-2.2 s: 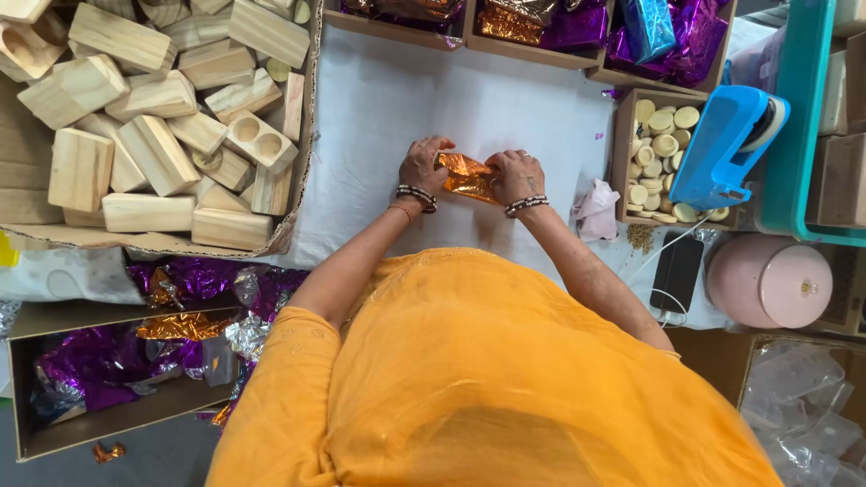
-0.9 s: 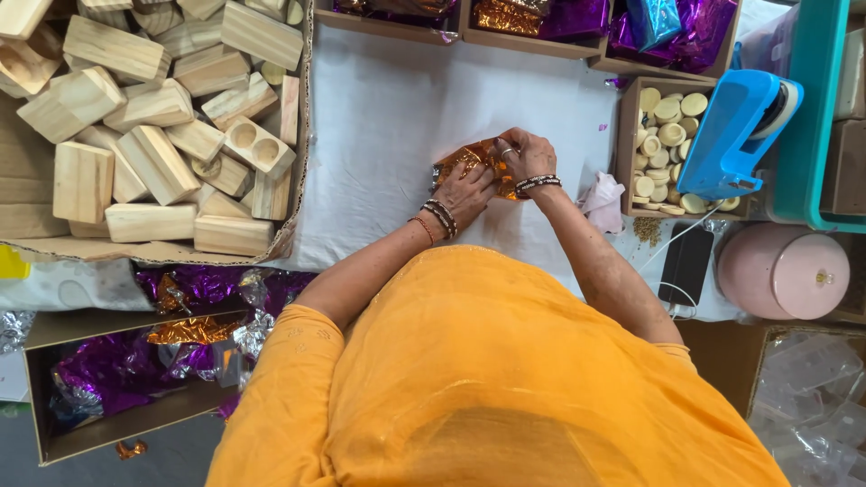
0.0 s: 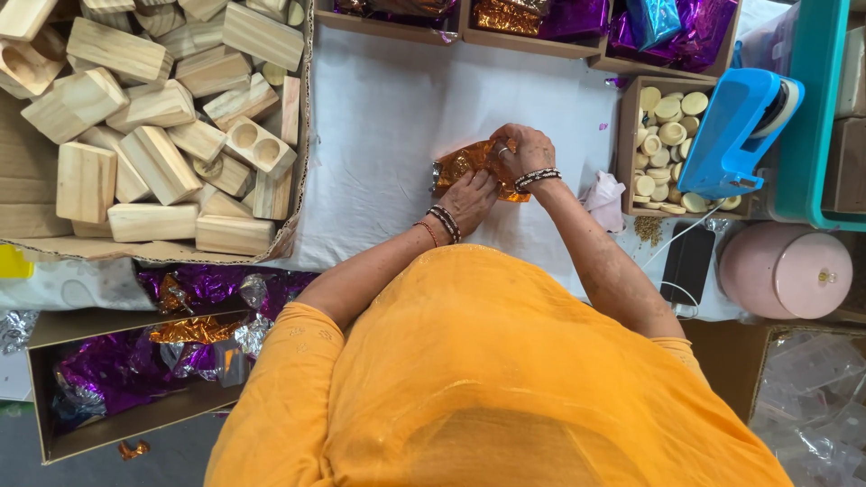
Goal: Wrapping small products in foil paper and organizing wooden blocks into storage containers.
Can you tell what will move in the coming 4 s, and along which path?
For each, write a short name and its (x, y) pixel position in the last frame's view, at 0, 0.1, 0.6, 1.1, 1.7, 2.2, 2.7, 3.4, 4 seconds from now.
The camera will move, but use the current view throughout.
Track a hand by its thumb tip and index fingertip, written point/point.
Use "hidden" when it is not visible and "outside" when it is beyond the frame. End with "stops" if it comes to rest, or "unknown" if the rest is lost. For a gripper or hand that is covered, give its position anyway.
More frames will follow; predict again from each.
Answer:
left hand: (486, 202)/(492, 186) (486, 201)/(492, 186) (483, 195)/(498, 178) (489, 211)/(497, 185) (484, 185)/(489, 175) (478, 178)/(474, 183) (474, 186)/(472, 187) (473, 183)/(484, 171) (473, 179)/(481, 156)
right hand: (497, 145)/(495, 138) (496, 144)/(496, 138) (493, 135)/(498, 138) (491, 161)/(497, 164) (495, 170)/(500, 173) (488, 191)/(492, 190) (489, 211)/(486, 197) (489, 212)/(486, 198) (490, 193)/(493, 160)

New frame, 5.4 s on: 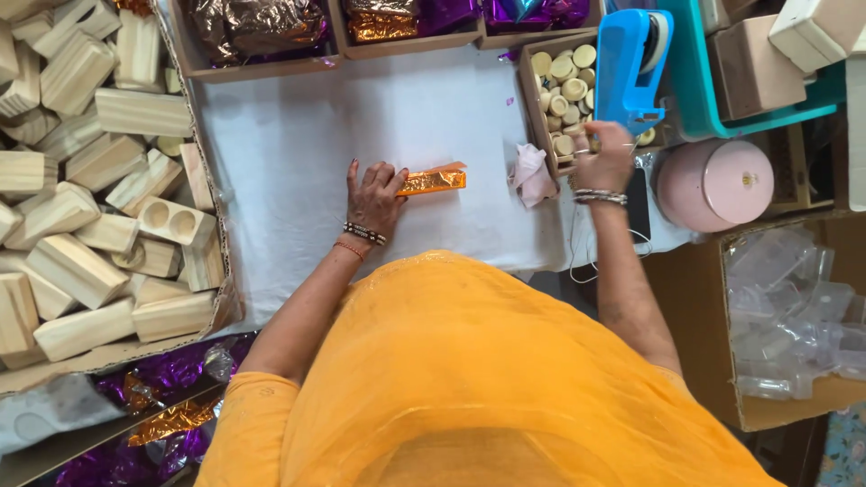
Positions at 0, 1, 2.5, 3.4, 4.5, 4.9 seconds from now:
left hand: (405, 198)/(406, 170) (399, 196)/(402, 172) (402, 196)/(408, 179) (401, 182)/(407, 173) stops
right hand: (577, 136)/(587, 127) (666, 107)/(667, 114) (637, 154)/(642, 152) (427, 169)/(428, 170) (422, 175)/(430, 171) (433, 180)/(435, 172)

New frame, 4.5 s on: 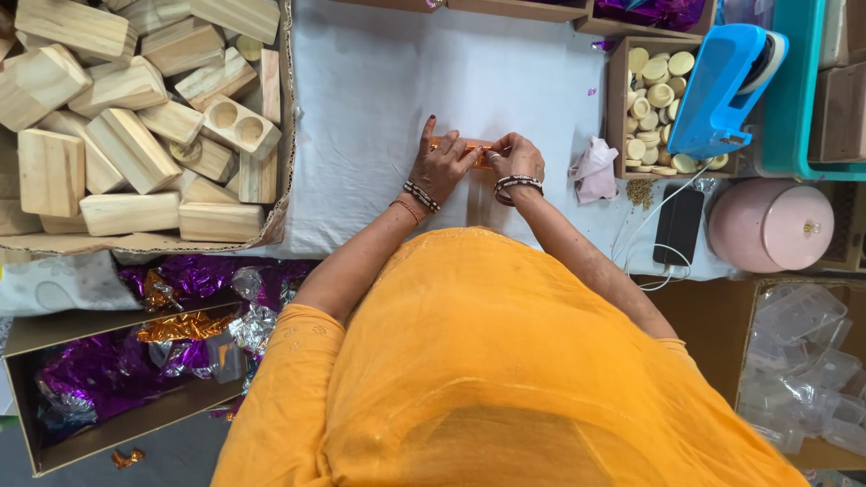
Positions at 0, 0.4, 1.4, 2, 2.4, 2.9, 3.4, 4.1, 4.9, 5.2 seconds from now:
orange foil-wrapped block: (476, 153) (479, 153) (487, 154) (490, 158) (496, 160) (489, 153) (489, 158) (492, 165) stops
left hand: (467, 154)/(475, 148) (466, 155)/(477, 145) (464, 152)/(476, 144) (471, 173)/(465, 147) (470, 183)/(473, 152) (477, 160)/(479, 137) (485, 156)/(485, 135) (488, 165)/(491, 158) (495, 165)/(501, 146) (499, 174)/(492, 163)
right hand: (488, 154)/(497, 152) (496, 161)/(501, 154) (522, 198)/(522, 200) (505, 181)/(503, 176) (496, 175)/(501, 151) (480, 169)/(492, 141) (480, 175)/(490, 144) (503, 165)/(504, 154) (503, 166)/(512, 160) (500, 171)/(504, 162)

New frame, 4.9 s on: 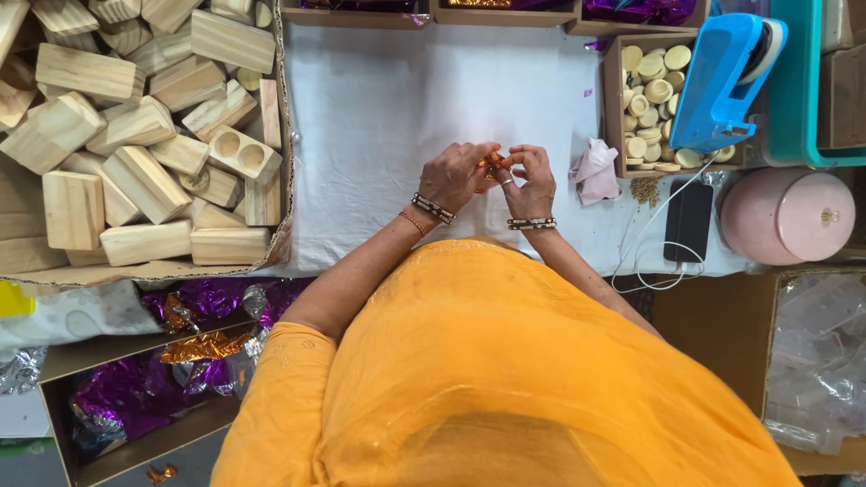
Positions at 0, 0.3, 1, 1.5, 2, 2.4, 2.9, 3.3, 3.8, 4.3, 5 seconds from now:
orange foil-wrapped block: (490, 168) (488, 167) (486, 168) (490, 166) (492, 164) (494, 165) (497, 137) (504, 141) (513, 159) (516, 163) (524, 159)
left hand: (489, 167)/(494, 148) (494, 175)/(486, 165) (485, 168)/(476, 159) (485, 167)/(484, 159) (488, 167)/(491, 149) (497, 175)/(494, 154) (462, 120)/(458, 120) (466, 127)/(461, 130) (495, 145)/(489, 143) (511, 169)/(506, 153) (523, 170)/(506, 142)
right hand: (498, 168)/(506, 161) (495, 173)/(498, 164) (492, 173)/(502, 164) (503, 176)/(506, 164) (499, 181)/(499, 166) (518, 181)/(520, 166) (557, 177)/(557, 163) (561, 172)/(561, 158) (548, 187)/(550, 158) (540, 193)/(538, 175) (545, 155)/(544, 134)

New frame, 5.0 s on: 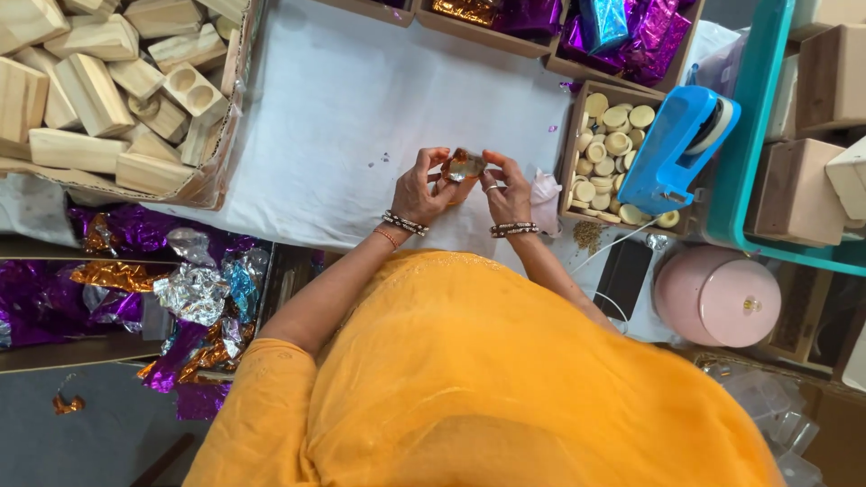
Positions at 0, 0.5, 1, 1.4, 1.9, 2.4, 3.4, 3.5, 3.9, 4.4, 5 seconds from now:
orange foil-wrapped block: (461, 172) (461, 172) (458, 174) (460, 171) (463, 151) (454, 141) (439, 132) (440, 132) (444, 139) (450, 160) (451, 160)
left hand: (457, 182)/(445, 151) (452, 172)/(453, 156) (449, 182)/(438, 163) (460, 189)/(450, 156) (463, 169)/(439, 133) (454, 155)/(441, 126) (435, 134)/(435, 134) (436, 135)/(436, 135) (445, 160)/(435, 137) (450, 175)/(433, 145) (450, 160)/(444, 133)
right hand: (484, 173)/(487, 153) (481, 170)/(488, 158) (488, 181)/(494, 170) (469, 190)/(480, 155) (472, 172)/(491, 140) (487, 179)/(495, 160) (470, 193)/(468, 166) (470, 192)/(468, 166) (483, 193)/(478, 187) (471, 175)/(474, 162) (469, 176)/(471, 159)

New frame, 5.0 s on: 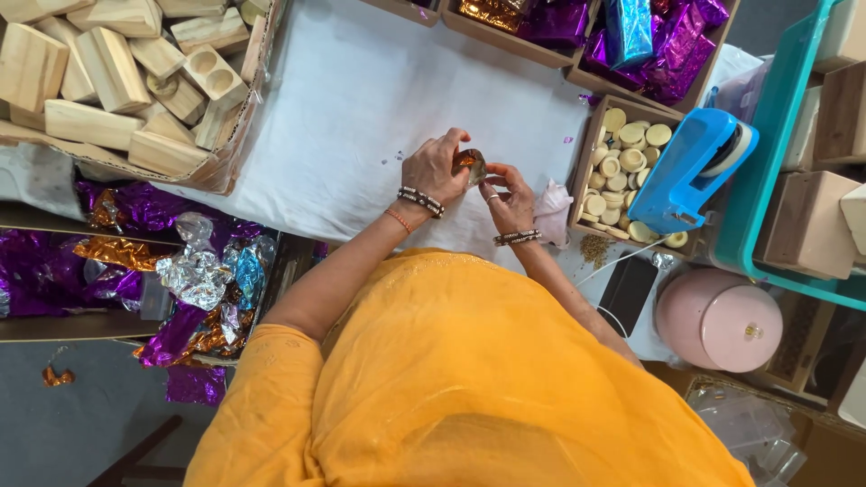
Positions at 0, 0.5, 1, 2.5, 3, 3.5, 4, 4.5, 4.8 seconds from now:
left hand: (466, 168)/(463, 140) (436, 145)/(439, 136) (433, 176)/(444, 166) (465, 171)/(465, 162) (464, 187)/(463, 176) (465, 189)/(463, 179) stops
right hand: (483, 184)/(487, 167) (483, 185)/(486, 169) (491, 190)/(487, 171) (474, 181)/(481, 161) (476, 180)/(480, 172) (474, 182)/(478, 174) (471, 184)/(478, 173) (630, 193)/(633, 190) (707, 207)/(714, 207)

